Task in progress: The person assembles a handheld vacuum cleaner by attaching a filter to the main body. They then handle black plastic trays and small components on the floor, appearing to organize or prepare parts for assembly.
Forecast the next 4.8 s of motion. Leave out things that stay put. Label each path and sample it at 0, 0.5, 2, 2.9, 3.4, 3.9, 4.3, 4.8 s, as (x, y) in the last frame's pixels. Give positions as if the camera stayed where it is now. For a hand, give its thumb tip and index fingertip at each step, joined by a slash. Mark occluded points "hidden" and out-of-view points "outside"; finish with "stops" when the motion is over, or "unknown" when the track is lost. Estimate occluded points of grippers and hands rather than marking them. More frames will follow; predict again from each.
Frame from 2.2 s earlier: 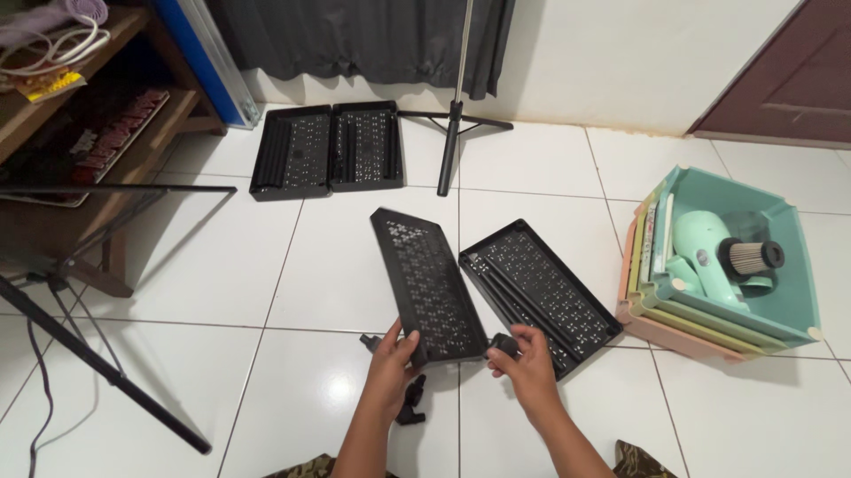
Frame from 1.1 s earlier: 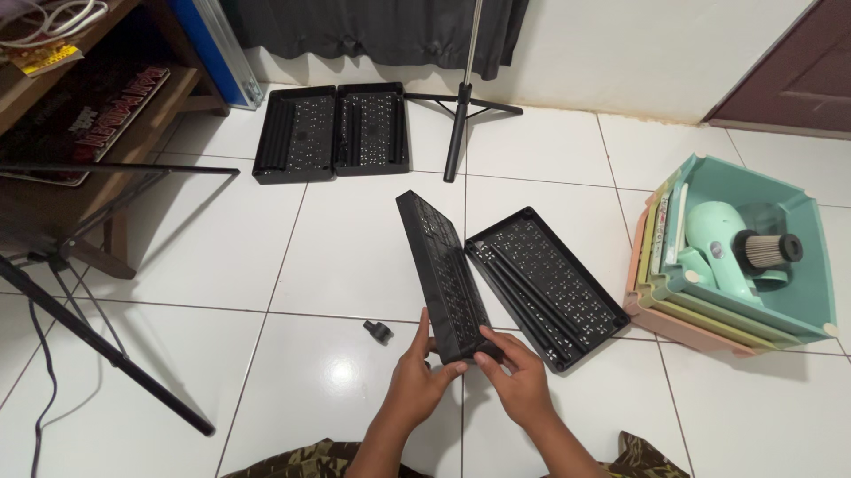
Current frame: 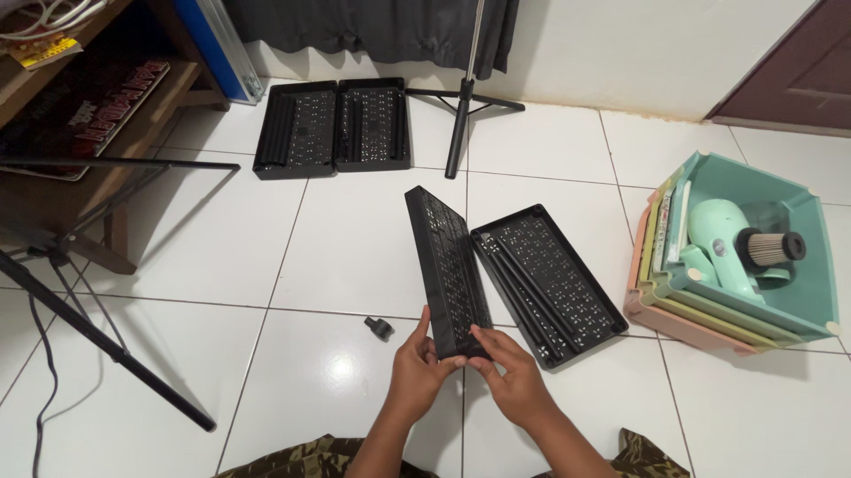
black caster wheel: (479, 351) (476, 353) (467, 352) (477, 350) (472, 356) (475, 355) (485, 346) (504, 338)
left hand: (465, 362)/(424, 310) (458, 359)/(443, 321) (448, 348)/(444, 331) (454, 352)/(449, 325) (452, 355)/(450, 329) (452, 356)/(453, 327) (450, 355)/(447, 326) (406, 332)/(400, 319)
right hand: (471, 364)/(471, 329) (469, 360)/(473, 319) (457, 365)/(465, 327) (462, 356)/(469, 338) (460, 366)/(460, 339) (464, 361)/(462, 341) (474, 352)/(472, 332) (484, 344)/(493, 323)

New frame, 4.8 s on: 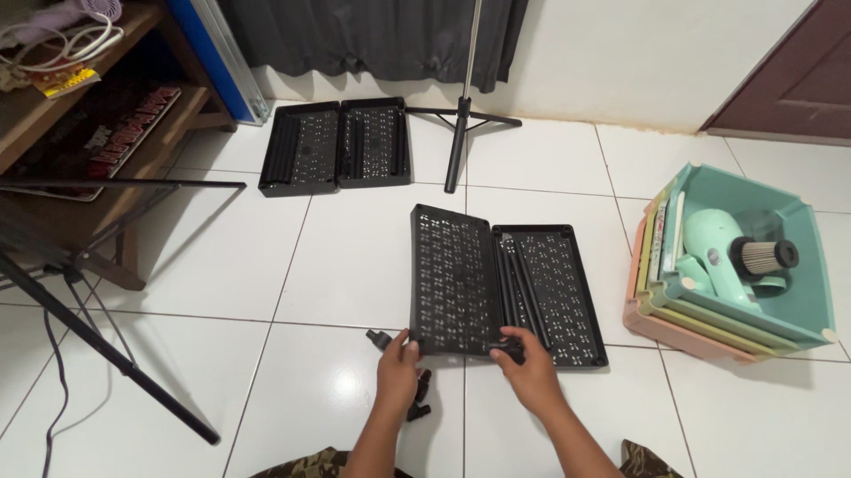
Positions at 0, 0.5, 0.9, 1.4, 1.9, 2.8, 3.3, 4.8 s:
black perforated plastic tray: (453, 281) (448, 292) (448, 294) stops
black caster wheel: (511, 349) (515, 361) (521, 358) (521, 348) (493, 359) (487, 361) hidden hidden
left hand: (413, 344)/(407, 331) (408, 358)/(397, 347) (449, 372)/(440, 337) (458, 383)/(442, 345) (464, 392)/(456, 355) (457, 386)/(456, 361) stops
right hand: (491, 355)/(500, 334) (506, 364)/(512, 345) (516, 363)/(522, 347) (516, 352)/(521, 333) (489, 365)/(492, 351) (484, 368)/(483, 355) (483, 368)/(482, 358) (484, 365)/(484, 348)

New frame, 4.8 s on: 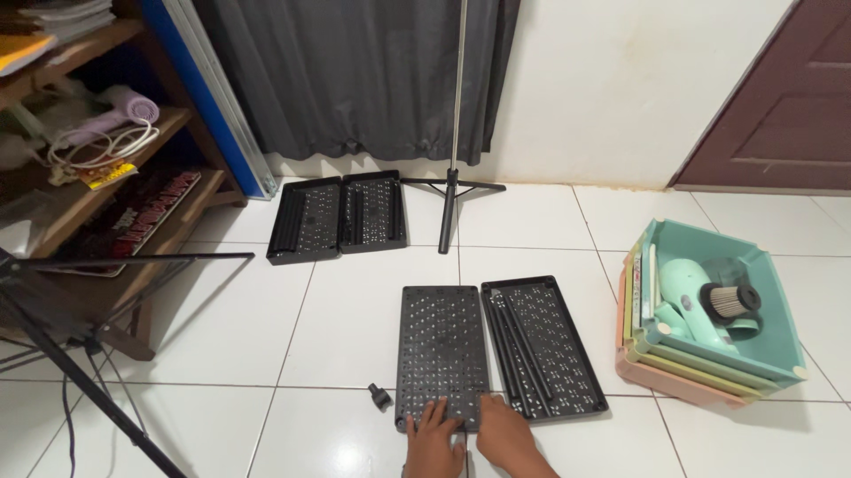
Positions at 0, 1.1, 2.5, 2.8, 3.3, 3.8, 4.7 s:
black caster wheel: hidden (488, 413) (523, 407) (522, 408) (519, 415) stops
left hand: (458, 449)/(458, 422) (458, 448)/(460, 420) (464, 450)/(467, 422) (471, 450)/(470, 415) (488, 450)/(494, 418) (487, 425)/(480, 403) (482, 424)/(479, 410)
right hand: (486, 427)/(486, 408) (484, 417)/(490, 408) (522, 391)/(515, 395) (524, 395)/(513, 401) (517, 402)/(509, 404) stops

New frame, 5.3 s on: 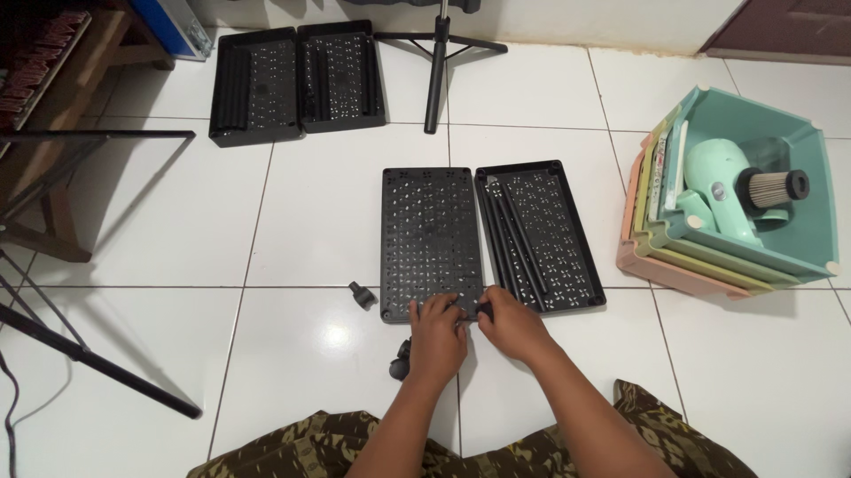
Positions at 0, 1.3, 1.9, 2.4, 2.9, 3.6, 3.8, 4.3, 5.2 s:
black caster wheel: (404, 349) (404, 349) (409, 334) (408, 342) (414, 330) (372, 313) (374, 315) (381, 319) hidden
left hand: (461, 328)/(463, 319) (463, 335)/(462, 323) (411, 349)/(404, 332) (407, 361)/(394, 340) (415, 346)/(411, 324) (378, 319)/(369, 298) (383, 321)/(376, 300) stops
right hand: (481, 316)/(487, 301) (466, 333)/(478, 302) (478, 310)/(476, 292) (457, 345)/(445, 325) (441, 358)/(432, 324) (446, 355)/(438, 327) (446, 353)/(438, 327) (444, 355)/(437, 328) (443, 355)/(428, 313)

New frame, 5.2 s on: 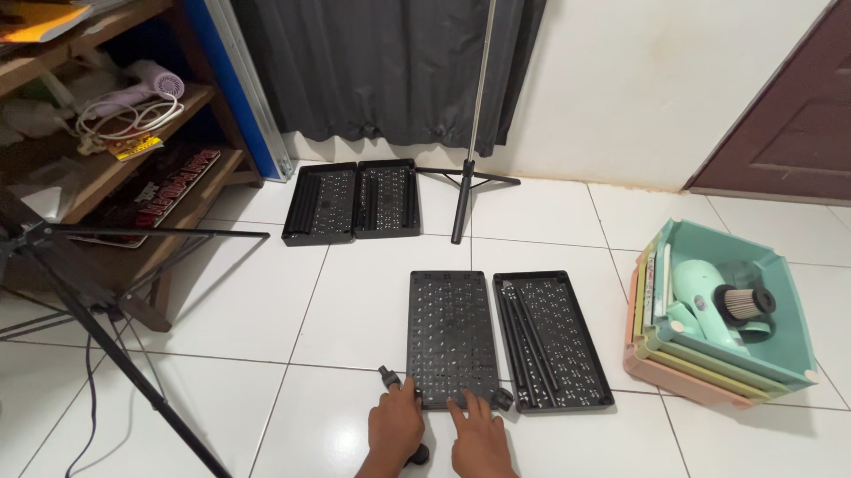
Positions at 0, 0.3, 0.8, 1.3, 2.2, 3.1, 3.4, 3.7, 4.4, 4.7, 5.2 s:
black perforated plastic tray: (451, 337) (452, 337) (454, 338) (452, 335) (459, 336) (454, 329) (452, 338) (452, 340) (459, 335) (459, 335) (413, 318)
black caster wheel: (501, 398) (501, 398) (501, 398) (509, 388) (526, 363) (513, 365) (511, 386) (504, 390) (497, 392) (500, 390) (364, 352)
black caster wheel: hidden hidden hidden (410, 403) (407, 341) (406, 355) (418, 400) (413, 397) (412, 381) (337, 300) (337, 300)
black caster wheel: (390, 378) (390, 378) (390, 378) (390, 378) (390, 378) (390, 378) (390, 378) (390, 378) (390, 378) (388, 379) (392, 408)
left hand: (418, 403)/(409, 388) (418, 402)/(411, 393) (419, 409)/(411, 390) (414, 414)/(410, 395) (401, 369)/(400, 355) (416, 380)/(406, 366) (432, 413)/(421, 414) (428, 407)/(413, 409) (421, 400)/(402, 381) (399, 410)/(394, 385) (391, 420)/(387, 426)
right hand: (466, 445)/(453, 402) (464, 440)/(452, 401) (465, 440)/(454, 400) (479, 414)/(484, 377) (523, 365)/(526, 354) (511, 367)/(512, 358) (503, 390)/(510, 376) (496, 401)/(504, 388) (489, 407)/(500, 389) (487, 407)/(498, 391) (443, 428)/(445, 397)

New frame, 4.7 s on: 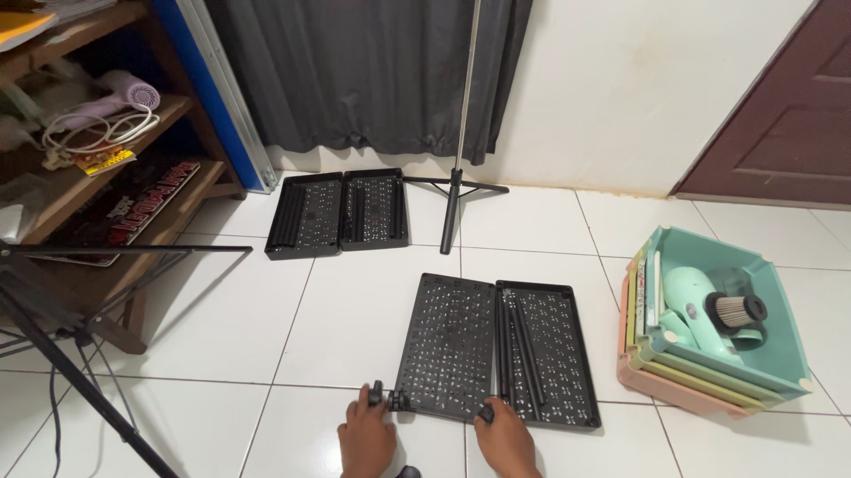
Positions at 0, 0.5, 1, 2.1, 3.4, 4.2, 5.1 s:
black perforated plastic tray: (448, 345) (400, 330) (391, 319) (384, 343) (399, 378) (414, 370) (435, 386)
black caster wheel: (485, 412) (334, 381) stops
black caster wheel: (375, 394) (379, 424) (388, 442) (398, 391) (391, 406) (397, 412) (400, 427)
black caster wheel: (408, 473) (408, 473) (408, 473) (461, 433) (460, 423) (431, 460) (491, 408)
left hand: (388, 425)/(382, 399) (380, 436)/(376, 443) (377, 406)/(360, 366) (397, 403)/(390, 383) (403, 407)/(391, 396) (407, 412)/(397, 396) (411, 440)/(392, 422)
right hand: (478, 419)/(489, 402) (433, 444)/(435, 410) (455, 438)/(458, 406) (462, 444)/(464, 425) (465, 434)/(466, 408) (434, 476)/(435, 450) (484, 423)/(482, 407)

